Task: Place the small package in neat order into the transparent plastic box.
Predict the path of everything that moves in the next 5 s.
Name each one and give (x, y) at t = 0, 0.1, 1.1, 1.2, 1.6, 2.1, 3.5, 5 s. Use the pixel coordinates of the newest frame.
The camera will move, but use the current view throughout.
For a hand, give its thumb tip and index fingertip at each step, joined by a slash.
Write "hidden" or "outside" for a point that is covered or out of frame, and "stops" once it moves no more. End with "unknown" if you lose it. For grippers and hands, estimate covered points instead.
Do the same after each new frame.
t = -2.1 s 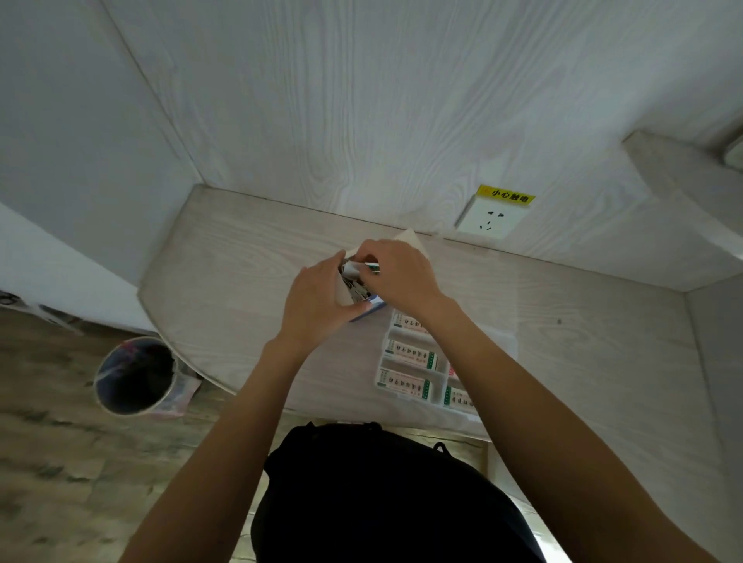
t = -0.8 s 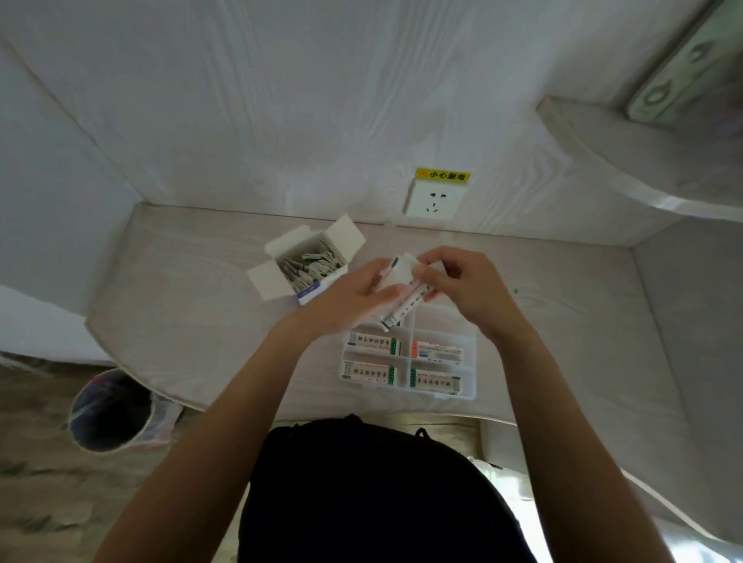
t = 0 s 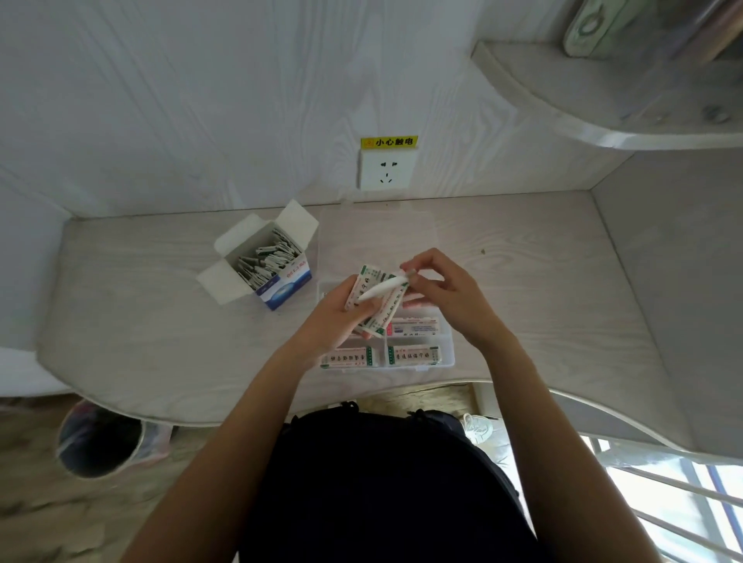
first bunch of wrapped bandages: (374, 298) (366, 296) (360, 300) (360, 301) (361, 301) (362, 302) (360, 300) (342, 285)
green and white wrapped bandage: (384, 287) (383, 286) (418, 321) (423, 320) (412, 322) stops
left hand: (380, 300)/(383, 283) (371, 297)/(373, 282) (360, 298)/(358, 285) (360, 299)/(359, 287) (361, 301)/(361, 288) (361, 301)/(362, 289) (368, 307)/(366, 289) (344, 287)/(343, 288)
right hand: (409, 274)/(408, 276) (410, 276)/(409, 276) (455, 311)/(435, 307) (446, 300)/(434, 309) (429, 313)/(427, 307) (415, 314)/(416, 313) (408, 316)/(405, 315) (422, 307)/(421, 306)

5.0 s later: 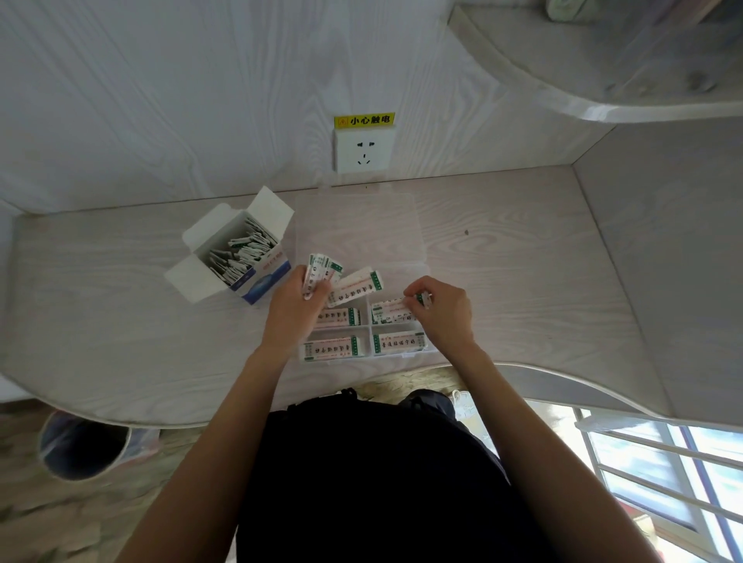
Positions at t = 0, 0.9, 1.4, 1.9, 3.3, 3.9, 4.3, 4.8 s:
first bunch of wrapped bandages: (323, 275) (361, 283) (366, 283) (367, 284) (385, 298) (382, 301) (379, 299) (368, 292)
green and white wrapped bandage: (355, 286) (393, 300) (395, 298) (397, 308) hidden hidden hidden hidden
left hand: (326, 277)/(324, 278) (366, 286)/(363, 286) (372, 286)/(367, 281) (376, 286)/(371, 287) (386, 298)/(379, 267) (385, 304)/(376, 277) (386, 307)/(380, 281) (374, 300)/(365, 279)
right hand: (406, 294)/(406, 293) (419, 279)/(416, 276) (423, 294)/(420, 296) (420, 302)/(412, 297) (394, 288)/(399, 285) (391, 295)/(391, 289) (397, 295)/(397, 292) (400, 293)/(396, 274)

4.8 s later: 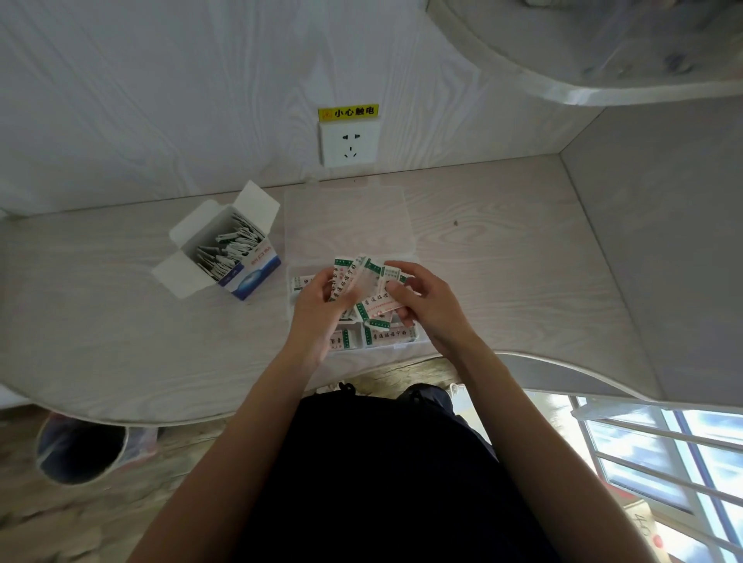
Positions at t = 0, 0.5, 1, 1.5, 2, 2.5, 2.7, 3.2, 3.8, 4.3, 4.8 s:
first bunch of wrapped bandages: (358, 284) (351, 280) (325, 272) (324, 276) (324, 278) (328, 282) (327, 284) (329, 286) (328, 287) (356, 304) (338, 289)
small bunch of wrapped bandages: (384, 297) (371, 286) (397, 281) (393, 290) (395, 288) (384, 301) (382, 302) (383, 302) (382, 301) hidden hidden
green and white wrapped bandage: hidden hidden hidden hidden hidden hidden hidden hidden hidden (374, 302) (393, 289)
left hand: (363, 292)/(354, 271) (351, 289)/(352, 271) (325, 276)/(320, 259) (325, 282)/(319, 266) (323, 285)/(318, 269) (330, 286)/(326, 270) (331, 287)/(327, 272) (332, 290)/(327, 273) (331, 292)/(325, 277) (365, 306)/(362, 290) (346, 287)/(356, 291)
right hand: (389, 284)/(385, 266) (373, 278)/(365, 281) (408, 266)/(415, 263) (418, 270)/(413, 264) (421, 271)/(420, 279) (390, 294)/(408, 288) (382, 302)/(397, 299) (380, 306)/(400, 298) (378, 296)/(378, 288) (369, 290)/(371, 277) (405, 272)/(404, 267)

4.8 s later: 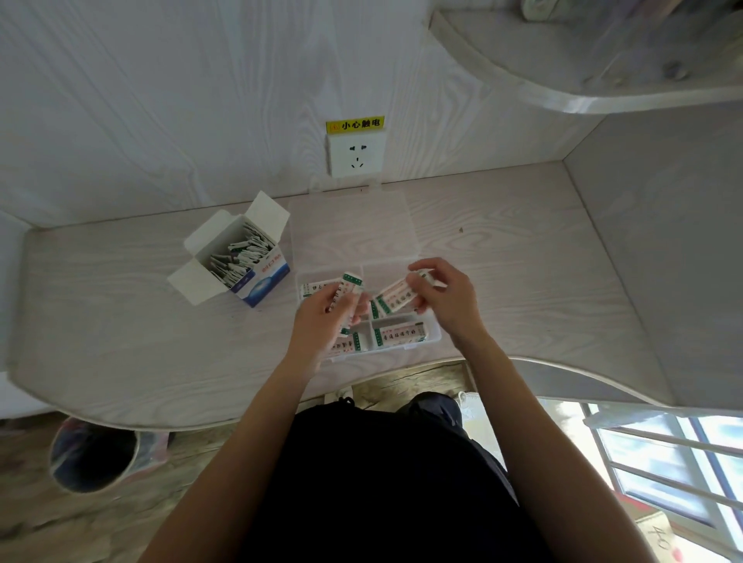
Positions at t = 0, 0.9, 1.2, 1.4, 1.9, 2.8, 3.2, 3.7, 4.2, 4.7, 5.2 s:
first bunch of wrapped bandages: (346, 295) (330, 295) (344, 297) (351, 297) (387, 300) (388, 279) (387, 281) (389, 281) hidden hidden hidden
green and white wrapped bandage: (401, 294) (381, 282) (381, 284) (383, 285) hidden hidden hidden hidden hidden hidden hidden
left hand: (354, 292)/(363, 296) (335, 291)/(335, 290) (353, 300)/(346, 292) (362, 299)/(355, 291) (385, 286)/(388, 280) (376, 271)/(371, 271) (372, 272)/(364, 278) (374, 272)/(370, 275) (243, 277)/(210, 247) (247, 286)/(219, 257) (246, 285)/(216, 249)
right hand: (411, 278)/(410, 273) (388, 265)/(383, 267) (393, 265)/(385, 271) (383, 259)/(380, 262) (396, 282)/(395, 271) (404, 263)/(395, 263) (406, 266)/(397, 269) (401, 264)/(395, 265) (268, 235)/(272, 236) (239, 256)/(254, 247) (243, 235)/(241, 235)

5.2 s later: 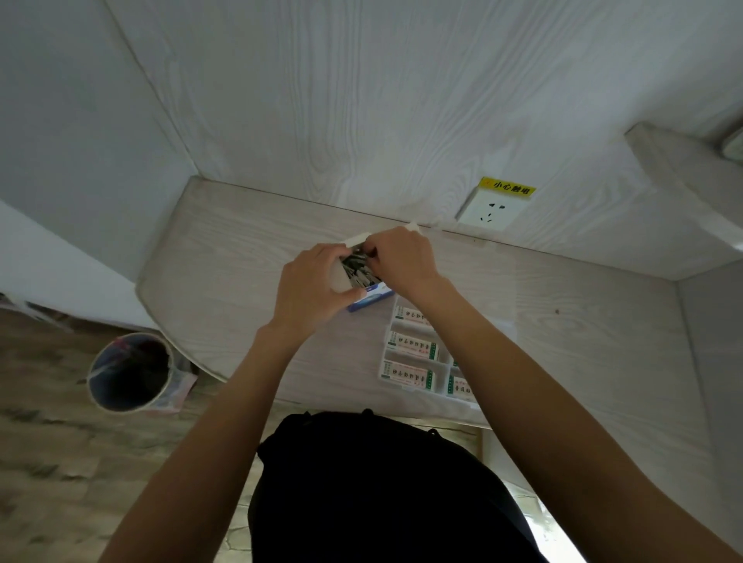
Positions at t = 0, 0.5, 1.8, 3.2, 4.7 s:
second bunch of wrapped bandages: hidden (365, 262) (398, 203) (422, 296) (424, 310)
green and white wrapped bandage: hidden hidden hidden (503, 323) (481, 333)
green and white wrapped bandage: hidden hidden hidden (424, 289) (427, 306)
left hand: (364, 290)/(350, 249) (364, 287)/(347, 245) (397, 198)/(399, 183) (427, 300)/(432, 288) (432, 318)/(431, 303)
right hand: (375, 245)/(369, 244) (362, 250)/(369, 254) (418, 177)/(416, 181) (519, 330)/(526, 326) (491, 325)/(485, 324)

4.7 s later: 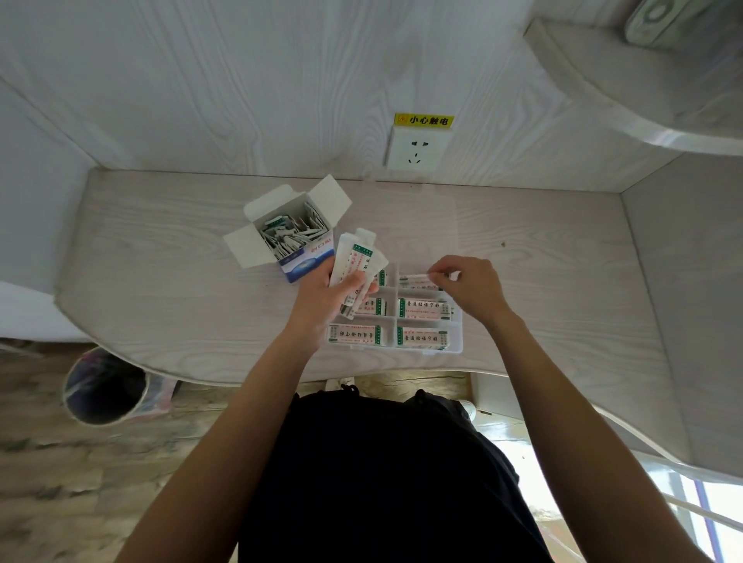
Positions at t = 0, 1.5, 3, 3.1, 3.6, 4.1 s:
second bunch of wrapped bandages: (356, 267) (358, 275) (389, 300) (382, 296) (365, 285) (365, 287)
green and white wrapped bandage: (356, 262) (430, 265) hidden (426, 281) (426, 281) hidden
green and white wrapped bandage: hidden hidden (408, 260) (427, 255) (435, 274) (421, 278)
left hand: (364, 274)/(364, 259) (349, 270)/(357, 261) (387, 299)/(391, 288) (379, 294)/(381, 284) (362, 282)/(363, 275) (362, 286)/(363, 277)
right hand: (433, 270)/(428, 271) (444, 255)/(454, 253) (423, 251)/(426, 250) (440, 250)/(441, 247) (448, 279)/(439, 269) (468, 292)/(433, 284)

